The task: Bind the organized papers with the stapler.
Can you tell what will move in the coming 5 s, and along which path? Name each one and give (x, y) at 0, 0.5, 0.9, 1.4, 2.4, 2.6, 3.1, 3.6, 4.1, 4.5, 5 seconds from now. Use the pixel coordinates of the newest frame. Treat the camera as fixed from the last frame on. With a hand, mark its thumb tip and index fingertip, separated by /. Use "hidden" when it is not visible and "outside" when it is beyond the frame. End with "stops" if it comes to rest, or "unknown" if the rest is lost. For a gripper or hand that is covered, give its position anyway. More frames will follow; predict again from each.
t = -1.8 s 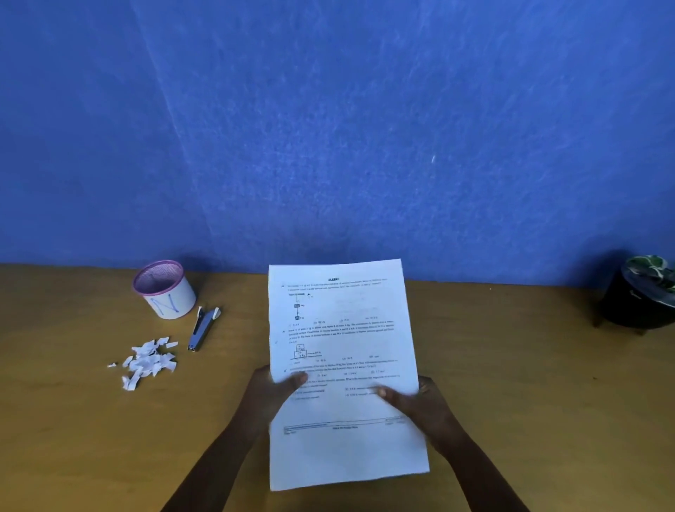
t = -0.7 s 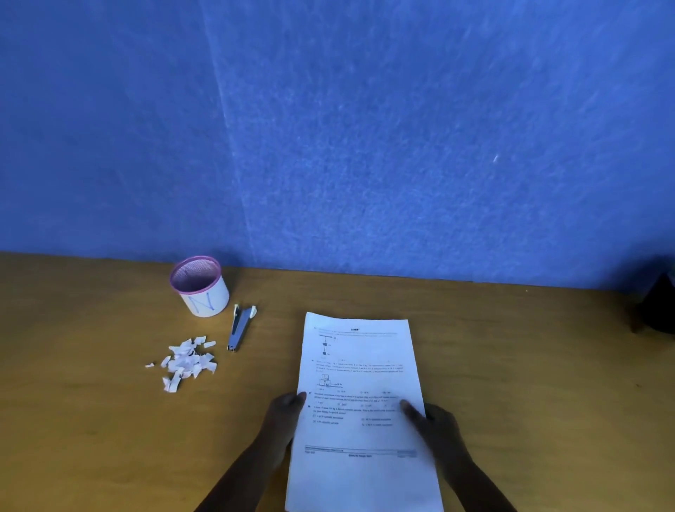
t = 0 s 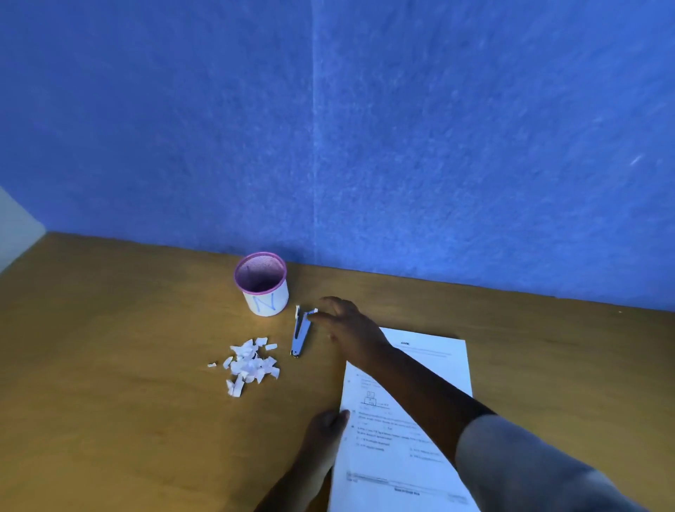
stack of printed papers: (403, 424) (390, 422) (398, 417) (400, 424) (419, 431) (425, 437) (430, 447) (424, 446) (415, 421) (444, 371) (449, 377)
blue stapler: (302, 330) (305, 325) (424, 348) (432, 383) (454, 341) (458, 339) (460, 329) (440, 327) (539, 359) (579, 360) (575, 374)
right hand: (333, 328)/(309, 309) (311, 325)/(301, 310) (426, 350)/(415, 350) (433, 385)/(424, 388) (423, 361)/(426, 327) (430, 353)/(432, 317) (436, 361)/(426, 338) (417, 354)/(409, 333) (501, 353)/(504, 360) (548, 354)/(546, 367) (553, 365)/(544, 379)

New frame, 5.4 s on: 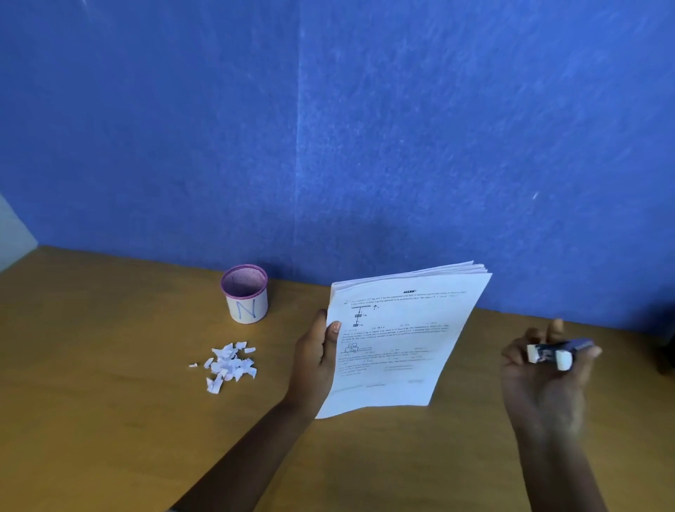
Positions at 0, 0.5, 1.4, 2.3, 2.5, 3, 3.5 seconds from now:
stack of printed papers: (392, 343) (390, 360) (393, 366) (407, 367) (410, 366) (413, 373) (404, 377)
blue stapler: (559, 352) (467, 278) (425, 276) (390, 278) (389, 280) (396, 279) (390, 284)
left hand: (340, 323)/(352, 310) (340, 321)/(353, 313) (344, 323)/(358, 319) (352, 323)/(360, 314) (357, 318)/(365, 319) (359, 323)/(368, 326) (395, 325)/(373, 282)
right hand: (596, 335)/(556, 320) (489, 252)/(454, 270) (385, 322)/(378, 280) (360, 325)/(358, 300) (358, 326)/(354, 300) (364, 321)/(359, 295) (357, 329)/(355, 303)

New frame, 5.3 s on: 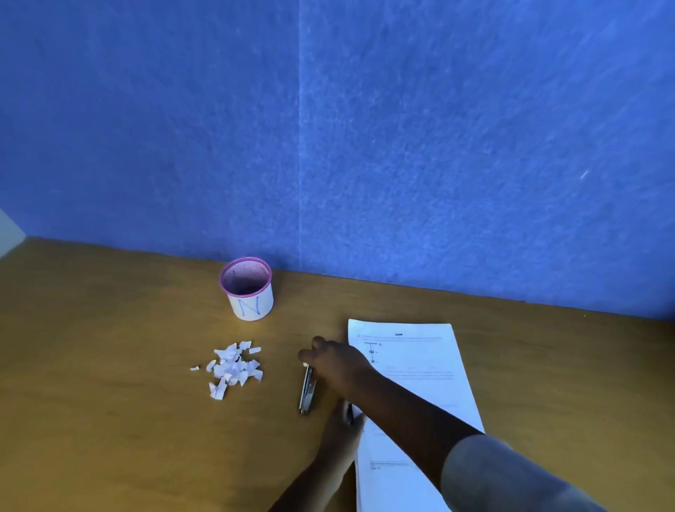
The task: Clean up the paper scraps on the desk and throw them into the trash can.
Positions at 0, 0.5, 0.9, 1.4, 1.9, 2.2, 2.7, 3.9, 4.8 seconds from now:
stack of printed papers: hidden (422, 398) (412, 420) (423, 440) (431, 457) (432, 457) (436, 464) (420, 442) (386, 383)
right hand: (323, 365)/(308, 355) (330, 349)/(316, 318) (390, 313)/(409, 302) (417, 339)/(405, 337) (426, 347)/(400, 348) (421, 347)/(397, 350) (422, 346)/(398, 350) (428, 347)/(414, 344) (421, 431)/(447, 413)

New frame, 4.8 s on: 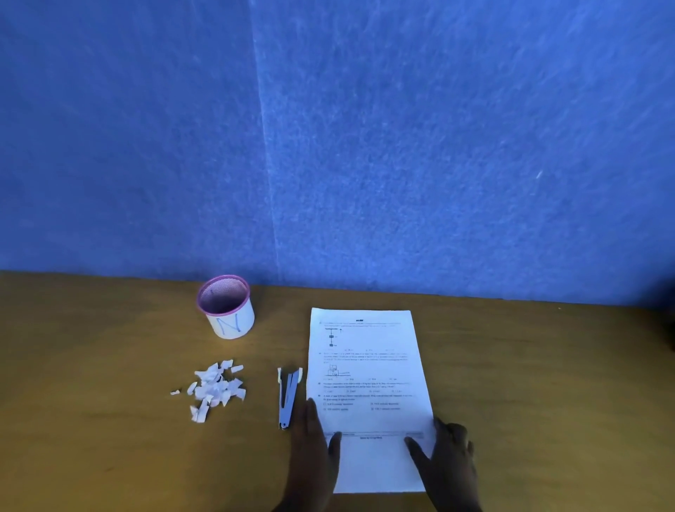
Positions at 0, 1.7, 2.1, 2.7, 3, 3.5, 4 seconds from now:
stack of printed papers: (367, 391) (370, 355) stops
white paper scraps: (215, 389) hidden (216, 409) (207, 337) (210, 282) (220, 407) (221, 409)

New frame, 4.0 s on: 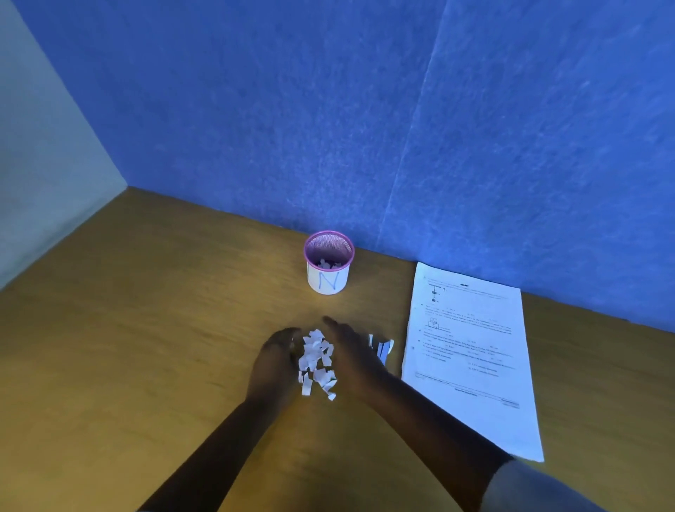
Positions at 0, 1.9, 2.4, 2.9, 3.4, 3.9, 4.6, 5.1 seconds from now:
white paper scraps: (315, 361) (330, 263) (330, 263) (311, 383) (318, 377) (321, 376) (332, 237) (327, 265)
left hand: (294, 348)/(303, 333) (321, 232)/(322, 227) (288, 305)/(301, 299) (276, 382)/(290, 354) (315, 382)/(322, 371) (313, 372)/(316, 372) (321, 237)/(320, 242) (311, 327)/(309, 319)
right hand: (324, 351)/(322, 318) (358, 253)/(351, 251) (335, 348)/(336, 320) (329, 395)/(324, 359) (316, 383)/(316, 376) (325, 376)/(321, 381) (333, 241)/(335, 246) (344, 319)/(339, 314)

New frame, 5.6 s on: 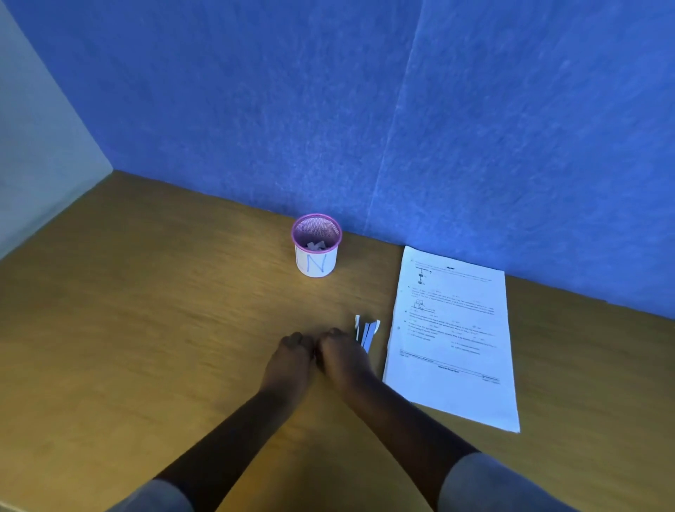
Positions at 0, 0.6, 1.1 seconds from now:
left hand: (310, 348)/(313, 344) (325, 280)/(326, 282) (319, 226)/(326, 226)
right hand: (321, 347)/(319, 346) (335, 276)/(335, 280) (328, 232)/(325, 232)

